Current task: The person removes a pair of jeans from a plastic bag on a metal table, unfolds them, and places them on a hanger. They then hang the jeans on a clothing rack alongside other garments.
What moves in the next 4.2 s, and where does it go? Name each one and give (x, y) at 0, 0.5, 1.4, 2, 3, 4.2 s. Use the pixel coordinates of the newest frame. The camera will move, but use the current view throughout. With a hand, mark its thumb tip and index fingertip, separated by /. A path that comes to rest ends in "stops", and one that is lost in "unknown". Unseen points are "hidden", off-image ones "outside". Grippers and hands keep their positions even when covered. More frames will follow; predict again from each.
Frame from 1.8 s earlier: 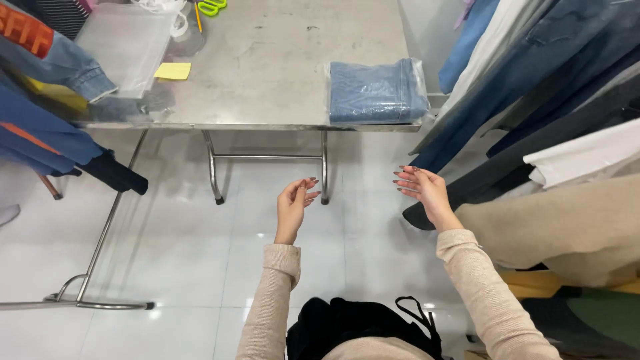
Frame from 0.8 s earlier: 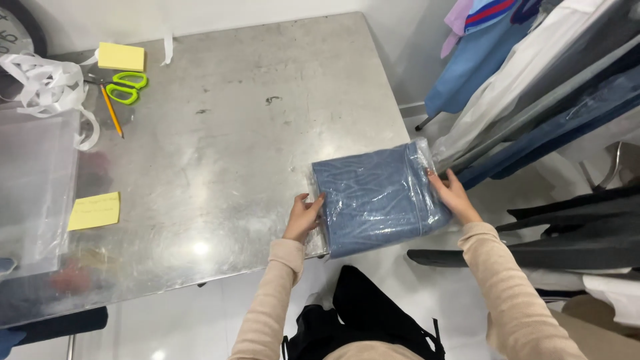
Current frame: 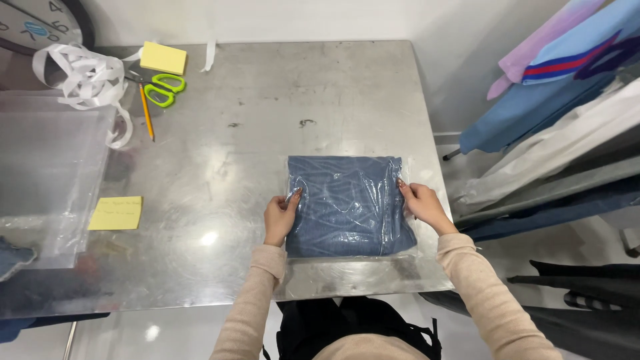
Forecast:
blue denim jeans: (347, 206) (304, 164) (295, 160) (317, 175) (293, 151) (288, 133)
clear plastic bag: (349, 208) (305, 166) (295, 161) (318, 181) (293, 153) (299, 171)
left hand: (297, 195)/(288, 200) (262, 148)/(260, 155) (263, 198)/(267, 209) (290, 156)/(272, 136) (275, 210)/(255, 178) (257, 182)/(258, 181)
right hand: (399, 186)/(402, 203) (353, 148)/(356, 167) (319, 129)/(330, 123) (350, 187)/(366, 212) (350, 180)/(355, 154) (356, 154)/(356, 163)

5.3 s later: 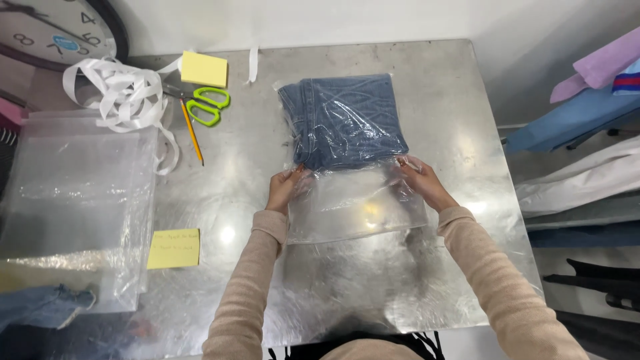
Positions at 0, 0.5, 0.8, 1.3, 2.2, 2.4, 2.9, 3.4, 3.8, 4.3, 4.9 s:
blue denim jeans: (343, 122) (340, 91) (346, 94) (349, 107) (349, 107) (349, 107) (352, 104) (353, 94) (356, 140) (355, 191) (346, 177)
clear plastic bag: (349, 160) (345, 134) (349, 132) (351, 139) (352, 145) (357, 142) (366, 139) (374, 140) (395, 187) (396, 210) (369, 186)
left hand: (303, 170)/(306, 169) (302, 155)/(302, 156) (302, 202)/(296, 209) (289, 207)/(293, 209) (336, 188)/(335, 187) (353, 183)/(351, 183) (391, 202)/(384, 196) (304, 174)/(308, 169) (279, 153)/(282, 149) (312, 163)/(308, 175) (262, 158)/(266, 168)
right hand: (400, 161)/(399, 154) (392, 157)/(389, 155) (410, 200)/(406, 200) (422, 197)/(416, 196) (394, 208)/(389, 219) (378, 198)/(365, 187) (366, 125)/(363, 131) (362, 91)/(369, 108) (377, 149)/(376, 150) (386, 194)/(385, 197) (372, 188)/(371, 159)

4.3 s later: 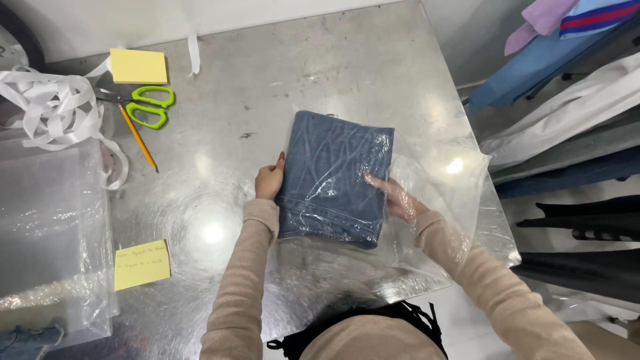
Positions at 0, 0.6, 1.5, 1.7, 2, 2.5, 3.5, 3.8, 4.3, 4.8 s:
blue denim jeans: (335, 180) (322, 169) (394, 163) (400, 163) (400, 157) (388, 129) (397, 152) (393, 190) (410, 181) (461, 137)
clear plastic bag: (380, 192) (349, 172) (296, 180) (300, 179) (295, 172) (291, 117) (278, 132) (269, 218) (275, 224) (276, 218)
left hand: (285, 157)/(284, 169) (230, 160)/(237, 170) (158, 169)/(171, 182) (163, 165)/(177, 179) (173, 160)/(176, 172) (338, 168)/(348, 186) (317, 190)/(317, 206) (301, 173)/(295, 150) (303, 181)/(291, 159) (306, 180)/(296, 156)
right hand: (367, 178)/(366, 179) (352, 174)/(347, 144) (420, 142)/(418, 143) (427, 143)/(426, 143) (428, 136)/(426, 139) (422, 117)/(415, 121) (425, 133)/(421, 138) (417, 163)/(416, 165) (433, 155)/(432, 157) (495, 136)/(483, 138)

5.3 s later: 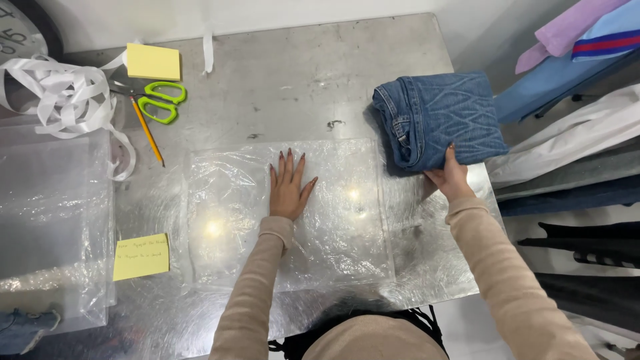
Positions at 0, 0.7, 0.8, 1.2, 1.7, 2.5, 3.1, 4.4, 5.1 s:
clear plastic bag: (286, 215) (286, 215) (286, 215) (286, 215) (286, 215) (286, 215) (300, 219) (313, 218) (211, 185)
left hand: (316, 179)/(305, 155) (286, 177)/(277, 155) (270, 173)/(257, 152) (233, 161)/(211, 143) (290, 213)/(283, 191) (212, 261)/(199, 249) (212, 278)/(197, 287) (224, 203)/(213, 193) (137, 205)/(140, 200)
right hand: (452, 141)/(455, 156) (297, 178)/(288, 158) (306, 173)/(298, 155) (359, 162)/(360, 142) (325, 202)/(325, 173) (382, 227)/(380, 211) (403, 246)/(405, 244) (379, 220)/(381, 219) (305, 174)/(318, 149)

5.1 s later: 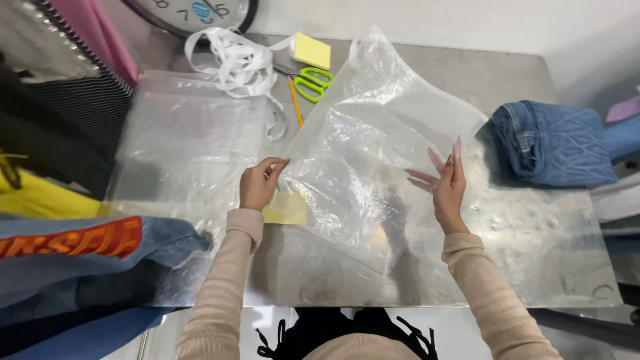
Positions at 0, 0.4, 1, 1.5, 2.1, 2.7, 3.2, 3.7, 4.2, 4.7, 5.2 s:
blue denim jeans: (550, 144) (550, 144) (550, 144) (550, 144) (550, 144) (550, 144) (550, 144) (550, 144) (550, 144) (545, 153) (549, 174)
clear plastic bag: (368, 155) (234, 148) (205, 178) (202, 174) (193, 170) stops
left hand: (284, 164)/(284, 161) (155, 189)/(155, 195) (115, 218)/(116, 219) (121, 208)/(98, 209) (212, 204)/(191, 188) (294, 179)/(287, 180) (389, 239)/(382, 234) (453, 286)/(459, 291) (491, 219)/(494, 223) (494, 187)/(498, 192) (551, 187)/(547, 174)
right hand: (453, 159)/(463, 142) (303, 125)/(305, 103) (258, 158)/(258, 153) (268, 147)/(278, 142) (251, 209)/(238, 192) (386, 200)/(383, 199) (494, 280)/(502, 282) (547, 315)/(532, 312) (570, 236)/(561, 228) (583, 171)/(557, 186) (584, 194)/(571, 199)

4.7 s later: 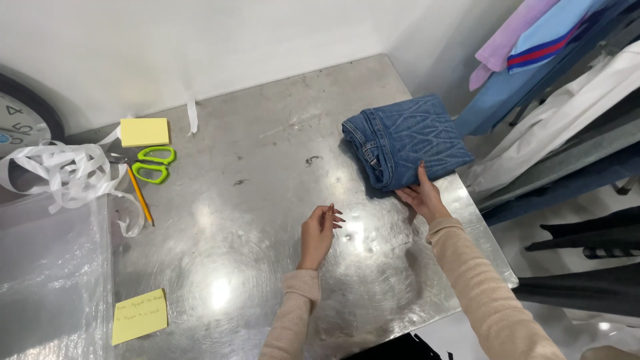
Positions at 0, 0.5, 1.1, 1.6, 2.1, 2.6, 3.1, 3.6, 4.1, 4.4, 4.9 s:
blue denim jeans: (407, 143) (402, 168) (397, 195) (357, 201) (352, 210) (367, 208) (364, 208) (349, 207) (357, 208) (337, 210) (331, 215)
left hand: (331, 210)/(339, 212) (371, 197)/(366, 185) (354, 183)/(360, 174) (306, 206)/(287, 201) (291, 223)/(273, 223) (378, 279)/(359, 224) (367, 289)/(372, 250) (376, 272)/(367, 238) (299, 256)/(284, 221) (211, 274)/(215, 231) (185, 289)/(176, 280)
right hand: (420, 161)/(418, 176) (423, 185)/(423, 189) (381, 195)/(385, 195) (373, 238)/(370, 208) (404, 242)/(401, 209) (509, 179)/(477, 171) (489, 209)/(490, 203) (442, 201)/(448, 182) (334, 225)/(328, 213) (279, 220)/(280, 212) (245, 248)/(243, 226)

